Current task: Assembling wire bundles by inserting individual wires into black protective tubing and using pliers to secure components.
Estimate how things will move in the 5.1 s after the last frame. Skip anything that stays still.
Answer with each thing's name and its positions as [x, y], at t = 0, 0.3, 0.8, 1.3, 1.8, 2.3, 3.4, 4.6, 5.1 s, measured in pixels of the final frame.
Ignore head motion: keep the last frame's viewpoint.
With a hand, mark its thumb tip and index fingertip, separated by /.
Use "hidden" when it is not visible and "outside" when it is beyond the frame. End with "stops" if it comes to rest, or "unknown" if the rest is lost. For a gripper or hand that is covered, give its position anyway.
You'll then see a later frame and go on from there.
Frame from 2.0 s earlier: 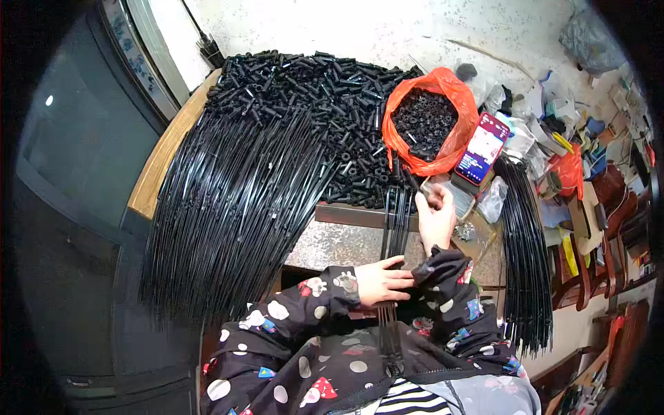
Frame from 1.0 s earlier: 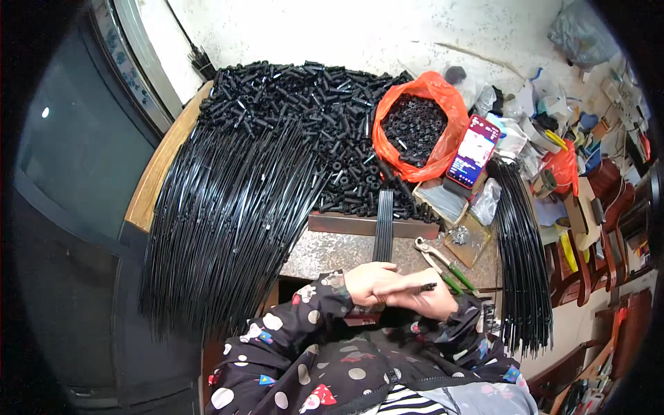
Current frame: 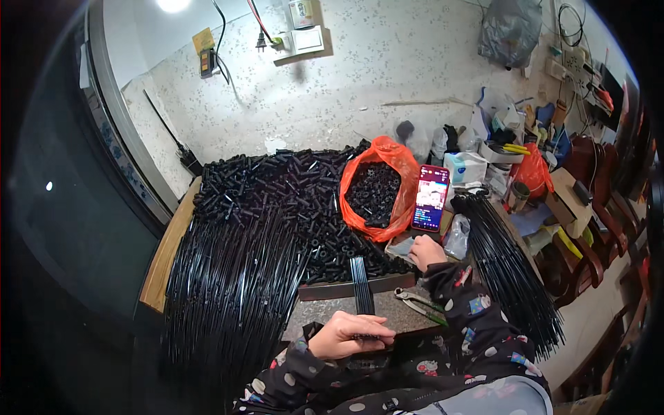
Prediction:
bundle of black metal ribs: [366, 327] [367, 317] [363, 316] [368, 317] [368, 321] [372, 330] [373, 353] [371, 354] [368, 358]
thin silver wire: hidden hidden [393, 306] [393, 312] hidden hidden outside outside outside
left hand: [388, 353]/[398, 343] [388, 338]/[396, 326] [393, 322]/[398, 312] [411, 335]/[415, 316] [408, 337]/[414, 316] [389, 348]/[382, 307] [389, 380]/[386, 340] [383, 371]/[384, 335] [383, 379]/[382, 341]
right hand: [417, 267]/[421, 264] [418, 262]/[418, 257] [422, 324]/[411, 310] [425, 324]/[410, 318] [419, 324]/[408, 312] [409, 369]/[387, 368] [387, 313]/[376, 303] [405, 265]/[404, 258] [420, 264]/[421, 260]

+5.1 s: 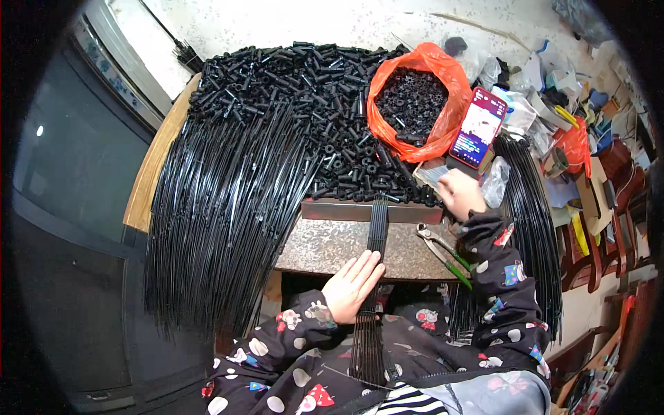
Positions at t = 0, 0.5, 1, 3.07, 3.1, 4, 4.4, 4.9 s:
thin silver wire: [355, 378] [363, 393] [370, 387] [402, 349] stops
thin silver wire: [430, 181] [393, 203] [384, 202] stops
right hand: [445, 196]/[447, 192] [417, 225]/[412, 219] [414, 220]/[404, 213] [422, 221]/[416, 216] [422, 221]/[416, 216] [418, 220]/[412, 213] [415, 217]/[406, 212] [415, 215]/[408, 212]

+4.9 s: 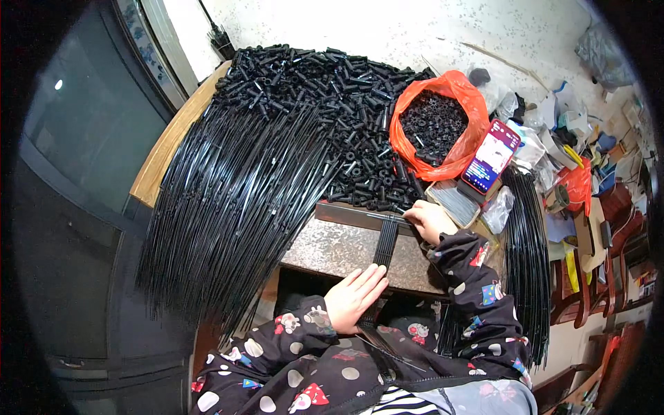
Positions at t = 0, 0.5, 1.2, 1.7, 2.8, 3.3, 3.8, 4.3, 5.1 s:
bundle of black metal ribs: [372, 301] [373, 301] [374, 299] [372, 295] [345, 238] [410, 274] [386, 312] [377, 315] [372, 326]
left hand: [372, 331]/[391, 288] [372, 332]/[390, 290] [375, 334]/[392, 291] [387, 334]/[393, 286] [349, 234]/[373, 239] [418, 260]/[417, 225] [397, 199]/[405, 179] [374, 147]/[367, 138] [344, 163]/[334, 156]
right hand: [420, 231]/[413, 227] [417, 230]/[413, 228] [436, 239]/[432, 229] [419, 277]/[403, 241] [456, 239]/[433, 237] [420, 268]/[406, 265] [413, 278]/[404, 276] [400, 284]/[392, 282] [404, 276]/[398, 273]

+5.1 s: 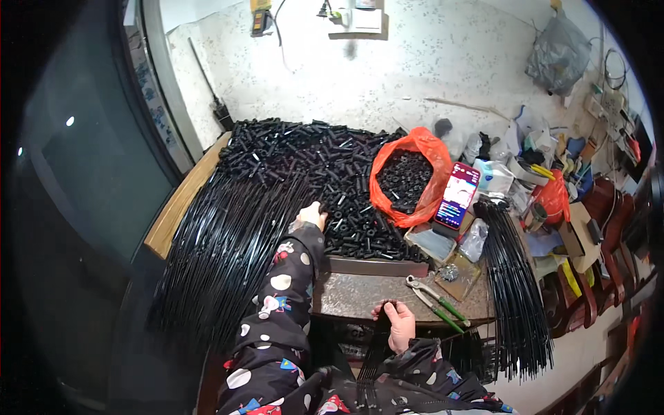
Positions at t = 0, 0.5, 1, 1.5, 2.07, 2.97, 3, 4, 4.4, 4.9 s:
bundle of black metal ribs: [370, 363] [366, 377] [363, 389] stops
long black plastic runner sleeve: hidden [342, 288] [331, 314] [332, 313] [336, 333] [336, 323] [336, 323] [331, 317] [322, 293] [354, 295]
thin silver wire: hidden [395, 304] [387, 314] [386, 316] [382, 314] [373, 313] [373, 313] [362, 320] [358, 320] [370, 317]
left hand: [332, 223]/[323, 217] [362, 296]/[359, 295] [363, 331]/[371, 320] [365, 332]/[370, 322] [370, 340]/[368, 321] [369, 332]/[368, 318] [369, 332]/[367, 318] [354, 337]/[357, 329] [351, 305]/[361, 289] [361, 309]/[367, 298]
right hand: [395, 314]/[390, 313] [398, 318]/[395, 315] [385, 330]/[392, 321] [384, 331]/[391, 324] [378, 330]/[385, 323] [375, 331]/[380, 329] [374, 331]/[380, 329] [369, 339]/[355, 333] [367, 336]/[365, 337] [371, 335]/[368, 338]

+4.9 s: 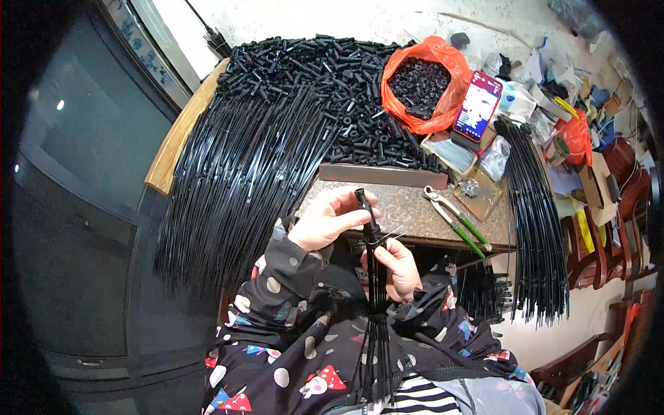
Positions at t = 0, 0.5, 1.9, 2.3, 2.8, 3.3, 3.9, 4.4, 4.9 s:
bundle of black metal ribs: [378, 315] [378, 316] [377, 316] [378, 319] [376, 316] [386, 288] [359, 261] [364, 251] [366, 244]
long black plastic runner sleeve: [366, 213] [372, 217] [386, 229] [391, 232] [394, 238] [399, 226] [377, 234] [367, 221] [370, 222]
thin silver wire: [384, 239] [383, 241] [396, 243] [401, 246] [407, 247] hidden hidden [385, 238] [382, 236]
left hand: [374, 229]/[381, 216] [377, 238]/[384, 225] [385, 272]/[387, 242] [393, 272]/[395, 251] [388, 274]/[390, 259] [366, 269]/[386, 221] [379, 264]/[382, 243] [388, 271]/[386, 242] [393, 257]/[392, 249]
right hand: [385, 259]/[382, 262] [386, 261]/[381, 260] [397, 259]/[390, 259] [403, 264]/[395, 260] [407, 270]/[398, 264] [406, 260]/[404, 258] [385, 271]/[385, 261] [377, 265]/[387, 253] [382, 263]/[396, 241]

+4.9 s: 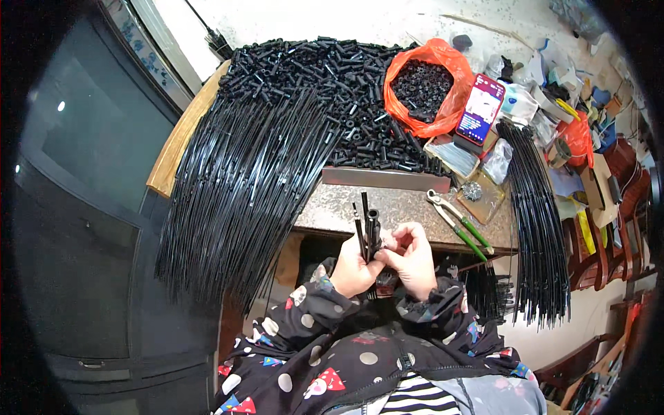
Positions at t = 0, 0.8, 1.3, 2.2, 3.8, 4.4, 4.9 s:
bundle of black metal ribs: [369, 249] [358, 234] [318, 211] [328, 215] [347, 216] [341, 231] [305, 218]
green-handled pliers: [458, 221] [455, 216] [413, 251] [421, 252] [397, 278] [407, 272] [417, 251]
long black plastic runner sleeve: [373, 227] [359, 216] [319, 188] [334, 199] [357, 196] [344, 214] [308, 207]
thin silver wire: [386, 241] [380, 237] [341, 208] [355, 215] hidden hidden hidden
left hand: [396, 262]/[396, 254] [396, 255]/[388, 240] [391, 270]/[344, 161] [395, 273]/[368, 198] [406, 248]/[386, 232] [403, 244]/[387, 222] [358, 251]/[350, 235]
right hand: [385, 268]/[399, 246] [468, 260]/[474, 237] [453, 301]/[459, 288] [451, 289]/[444, 270] [407, 326]/[394, 319] [417, 305]/[412, 291] [446, 308]/[445, 287]

